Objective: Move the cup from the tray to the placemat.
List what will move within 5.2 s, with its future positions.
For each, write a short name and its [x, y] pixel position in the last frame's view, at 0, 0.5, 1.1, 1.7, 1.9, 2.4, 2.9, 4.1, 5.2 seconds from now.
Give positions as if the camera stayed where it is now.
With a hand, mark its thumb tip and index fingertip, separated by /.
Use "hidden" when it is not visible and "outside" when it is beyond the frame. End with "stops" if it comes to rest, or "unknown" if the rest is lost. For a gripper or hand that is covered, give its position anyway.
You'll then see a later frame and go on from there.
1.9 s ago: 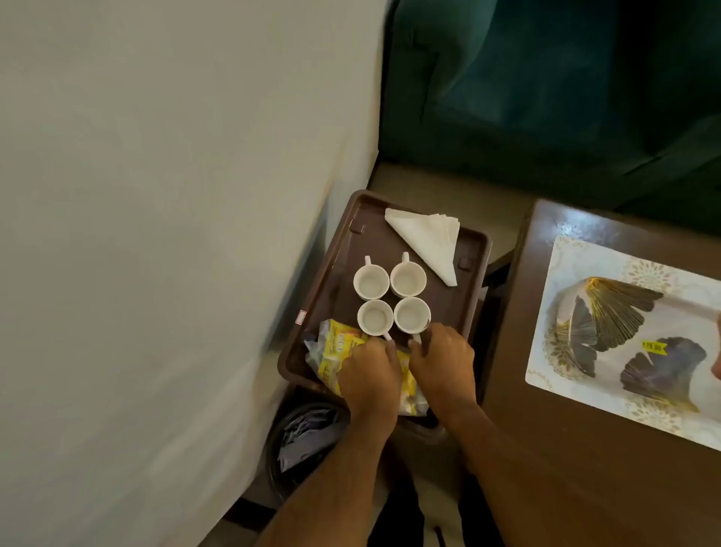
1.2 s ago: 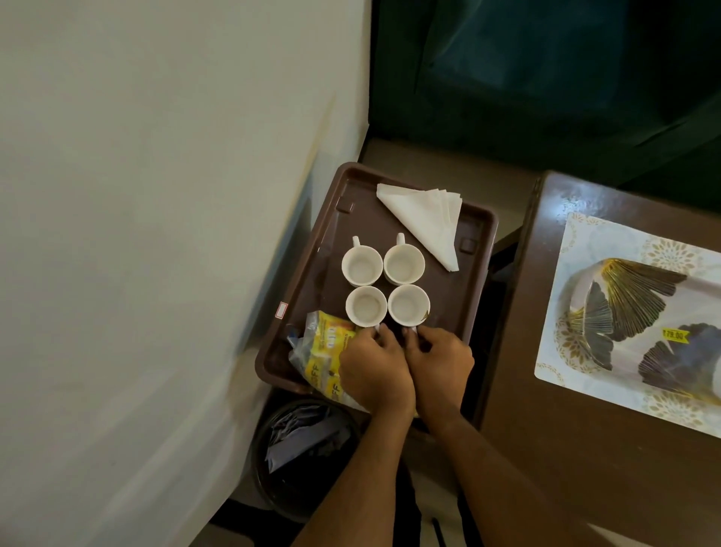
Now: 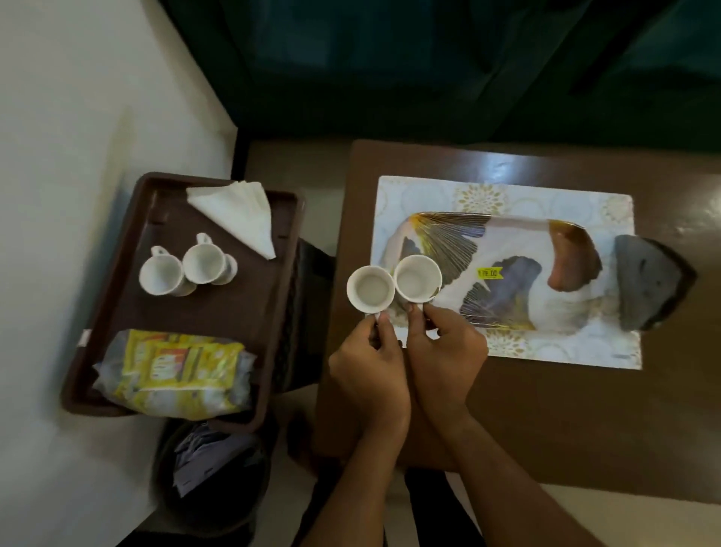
white cup: [371, 290] [464, 285] [475, 288] stops
white cup: [418, 279] [513, 285] [525, 291] stops
left hand: [381, 314]/[392, 330] [470, 304]/[474, 318] [483, 306]/[485, 322] [487, 307]/[488, 320] [489, 306]/[488, 319] [451, 299]/[440, 298] [271, 274]/[264, 266] [158, 265]/[156, 248] [174, 295]/[179, 296]
right hand: [418, 306]/[414, 318] [511, 310]/[507, 321] [526, 314]/[522, 321] [521, 313]/[520, 319] [520, 312]/[520, 317] [516, 295]/[523, 299] [320, 257]/[319, 246] [224, 246]/[220, 237] [222, 279]/[224, 288]

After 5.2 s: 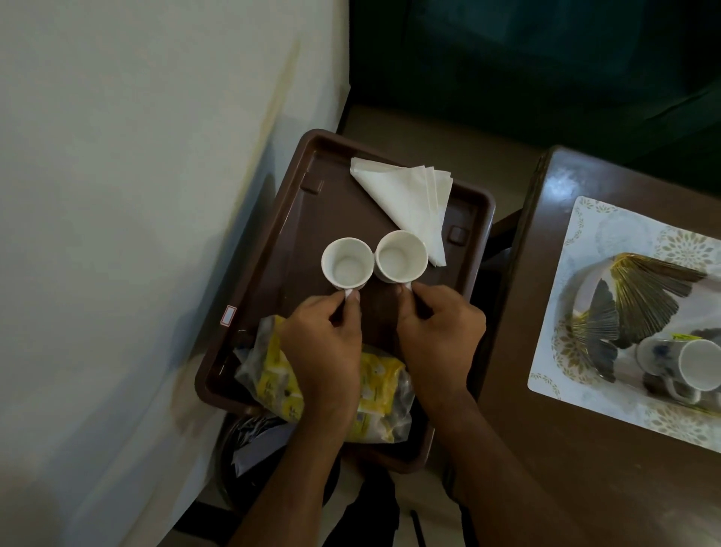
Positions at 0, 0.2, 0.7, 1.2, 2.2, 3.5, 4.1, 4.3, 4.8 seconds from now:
white cup: [347, 264] [370, 261] [575, 277] outside [718, 298] [718, 304] [710, 305] stops
white cup: [401, 257] [433, 258] [627, 278] outside outside outside outside stops
left hand: [347, 292]/[349, 294] [372, 291]/[373, 291] [568, 312]/[565, 305] [718, 310]/[700, 306] [700, 310]/[687, 301] outside/[708, 278] outside/[705, 276] outside/[705, 279] outside/[706, 276]
right hand: [408, 287]/[406, 297] [438, 288]/[435, 295] [634, 314]/[628, 324] outside outside outside outside outside outside

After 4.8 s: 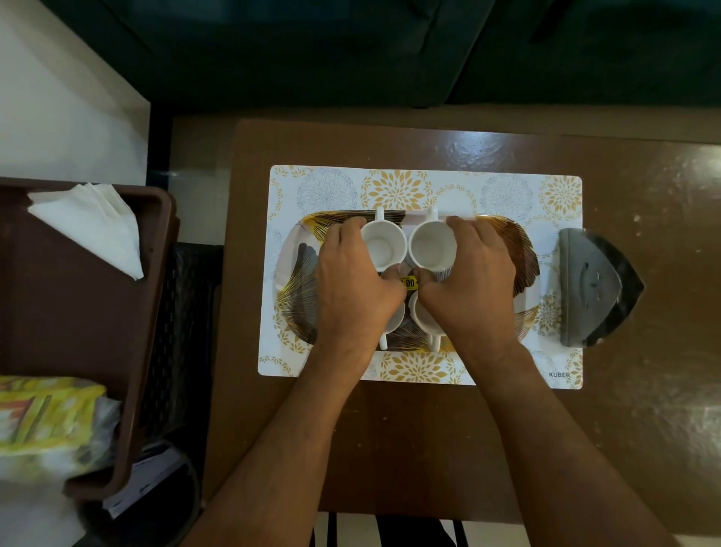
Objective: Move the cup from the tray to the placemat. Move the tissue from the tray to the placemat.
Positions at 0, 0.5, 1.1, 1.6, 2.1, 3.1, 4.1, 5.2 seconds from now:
white cup: [395, 317] [379, 308] [381, 304] [383, 303] [404, 305] stops
folded white tissue: [97, 222] [97, 222] [97, 222] [97, 222] [97, 222] [97, 222] [90, 217] [63, 244]
left hand: [398, 263]/[364, 219] [400, 319]/[358, 281] [398, 328]/[368, 284] [402, 327]/[370, 284] [374, 314]/[331, 269] [67, 255]/[49, 242] [66, 228]/[56, 224] [46, 251]/[42, 238]
right hand: [424, 266]/[451, 220] [418, 322]/[463, 278] [421, 330]/[455, 285] [420, 327]/[453, 285] [408, 316]/[456, 267] [108, 224]/[118, 218] [109, 215]/[118, 207] [51, 224]/[91, 198]

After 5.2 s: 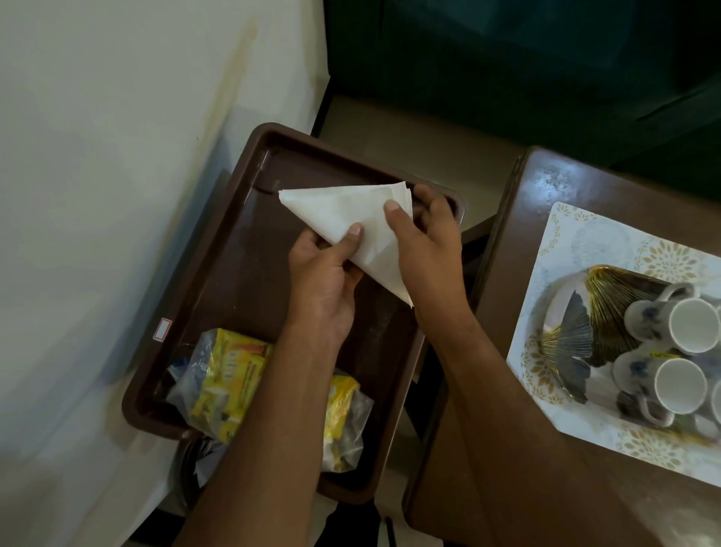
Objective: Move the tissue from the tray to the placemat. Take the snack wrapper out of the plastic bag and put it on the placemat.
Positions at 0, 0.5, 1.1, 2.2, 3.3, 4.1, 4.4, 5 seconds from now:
folded white tissue: [365, 223] [387, 239] [496, 292] outside outside outside outside outside
left hand: [362, 229]/[351, 212] [369, 249]/[377, 239] [491, 301]/[490, 292] outside outside outside outside [606, 352]/[598, 311]
right hand: [392, 206]/[414, 187] [413, 239]/[420, 221] [523, 318]/[569, 276] outside outside outside outside [660, 360]/[678, 333]

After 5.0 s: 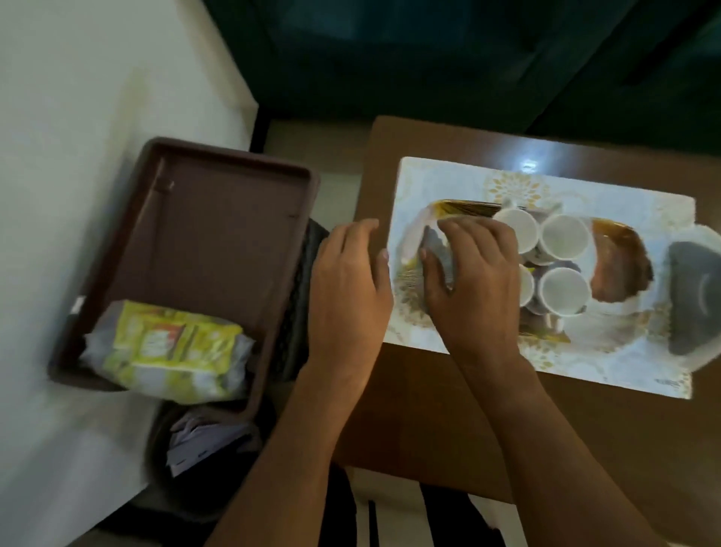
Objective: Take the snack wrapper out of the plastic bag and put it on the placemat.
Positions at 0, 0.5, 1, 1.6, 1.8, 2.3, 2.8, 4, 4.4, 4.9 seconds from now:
clear plastic zip bag: [169, 352] [169, 352] [207, 348] [210, 326] [210, 275] [186, 279] [201, 290] [201, 273] [197, 272] [159, 260]
yellow snack packets: [172, 345] [172, 345] [206, 342] [209, 324] [207, 273] [172, 283] [189, 290] [183, 283] [178, 283] [147, 291]
left hand: [383, 248]/[375, 218] [168, 325]/[164, 301] [145, 345]/[143, 325] [129, 323]/[116, 307] [117, 311]/[112, 301] [141, 298]/[149, 291] [133, 309]/[143, 297] [91, 270]/[115, 251] [116, 289]/[92, 276] [7, 241]/outside
right hand: [434, 249]/[450, 226] [214, 307]/[222, 281] [165, 336]/[185, 310] [168, 321]/[188, 311] [171, 288]/[201, 262] [151, 328]/[143, 314] [197, 279]/[208, 276] [170, 271]/[155, 212] [182, 240]/[181, 232] [155, 246]/[167, 235]

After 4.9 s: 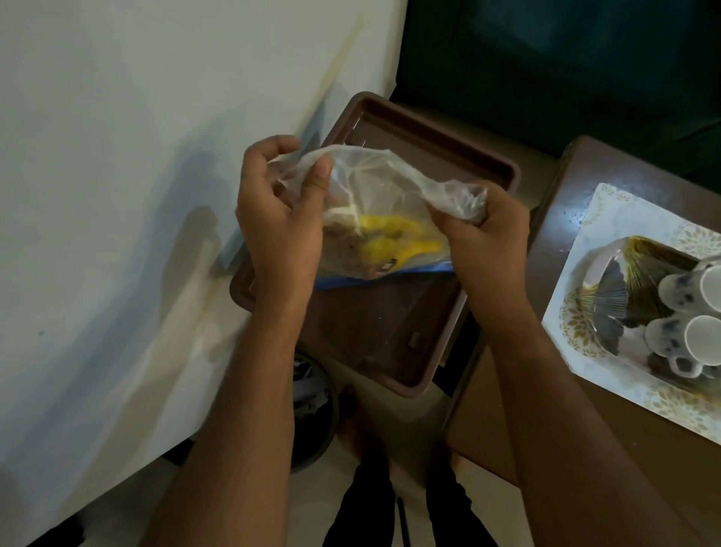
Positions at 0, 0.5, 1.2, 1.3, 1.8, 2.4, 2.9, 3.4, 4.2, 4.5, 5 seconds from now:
clear plastic zip bag: [377, 214] [384, 193] [383, 210] [383, 195] [378, 193] [412, 184] [404, 220] [384, 229] [379, 284] [393, 280] [316, 297]
yellow snack packets: [381, 242] [374, 250] [373, 249] [368, 245] [371, 252] [356, 215] stops
left hand: [325, 158]/[297, 148] [328, 166]/[319, 166] [309, 175]/[309, 151] [315, 160]/[328, 141] [349, 202]/[332, 135] [375, 220]/[365, 213] [416, 255]/[415, 252] [411, 243]/[396, 229] [378, 295]/[381, 256] [366, 294]/[363, 251] [292, 296]/[292, 291]
right hand: [430, 203]/[439, 196] [418, 200]/[460, 165] [445, 172]/[491, 136] [412, 192]/[446, 155] [414, 207]/[441, 193] [470, 200]/[470, 185] [423, 250]/[426, 223] [410, 267]/[437, 240] [384, 300]/[383, 244] [431, 273]/[402, 246] [329, 320]/[315, 258]

